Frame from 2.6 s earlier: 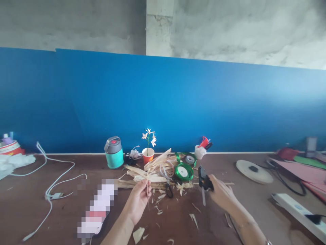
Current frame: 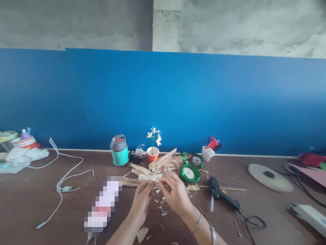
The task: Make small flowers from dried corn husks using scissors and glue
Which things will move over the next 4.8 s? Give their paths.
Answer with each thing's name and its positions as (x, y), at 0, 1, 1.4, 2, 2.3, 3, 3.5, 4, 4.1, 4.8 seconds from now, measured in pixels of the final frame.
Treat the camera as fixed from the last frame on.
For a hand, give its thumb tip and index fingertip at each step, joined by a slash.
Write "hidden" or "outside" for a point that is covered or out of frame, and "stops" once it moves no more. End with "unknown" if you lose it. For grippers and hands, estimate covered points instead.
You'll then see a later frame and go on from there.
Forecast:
right hand: (163, 182)/(159, 185) (162, 181)/(162, 187) (162, 181)/(161, 186) (158, 183)/(160, 187) (156, 182)/(158, 188) (158, 181)/(159, 190) (157, 181)/(160, 191) (158, 182)/(161, 193) (158, 182)/(161, 193) (159, 182)/(162, 190)

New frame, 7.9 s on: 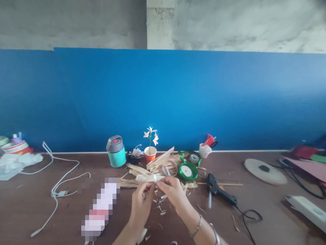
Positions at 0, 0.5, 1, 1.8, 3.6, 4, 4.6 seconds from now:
black hot glue gun: (215, 188) (215, 188) (215, 188) (215, 188) (210, 180) (173, 195) (172, 195)
right hand: (158, 183)/(159, 190) (156, 183)/(158, 191) (156, 183)/(157, 190) (159, 183)/(159, 188) (203, 182)/(203, 182) (170, 197)/(173, 198) (169, 196)/(171, 201)

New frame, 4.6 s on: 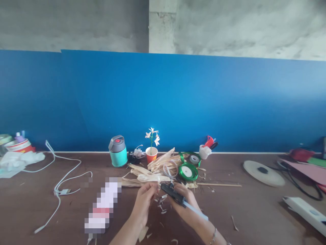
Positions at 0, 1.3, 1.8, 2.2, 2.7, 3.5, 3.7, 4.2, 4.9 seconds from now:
black hot glue gun: (174, 194) (174, 194) (174, 194) (174, 194) (174, 194) (211, 182) (215, 186) stops
right hand: (170, 195)/(172, 200) (169, 197)/(171, 200) (170, 197)/(170, 200) (170, 197)/(170, 199) (173, 199)/(172, 200) (217, 188)/(214, 183) (181, 186)/(179, 189) (169, 195)/(166, 195) (168, 192)/(165, 193)

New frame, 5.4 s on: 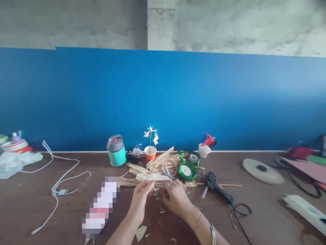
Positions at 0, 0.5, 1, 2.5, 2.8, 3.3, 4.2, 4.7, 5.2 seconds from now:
small corn husk flower piece: (154, 178) (155, 178) (155, 179) (156, 184) (155, 182) (156, 184) (158, 187) stops
left hand: (154, 182)/(153, 191) (155, 182)/(154, 191) (156, 183)/(154, 191) (157, 187)/(156, 190) (155, 184)/(155, 189) (157, 185)/(154, 193) (160, 188)/(157, 196) stops
right hand: (168, 194)/(164, 195) (165, 194)/(160, 196) (163, 195)/(158, 197) (162, 194)/(159, 198) (162, 194)/(159, 198) (165, 188)/(162, 190) stops

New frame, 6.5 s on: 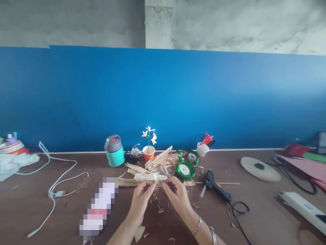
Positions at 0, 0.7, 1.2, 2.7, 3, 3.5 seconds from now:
small corn husk flower piece: (155, 178) (159, 183) (159, 184) stops
right hand: (164, 184)/(165, 187) (161, 188)/(161, 191) (161, 188)/(161, 192) (160, 187)/(160, 191) (160, 188)/(158, 191) (161, 188)/(161, 191)

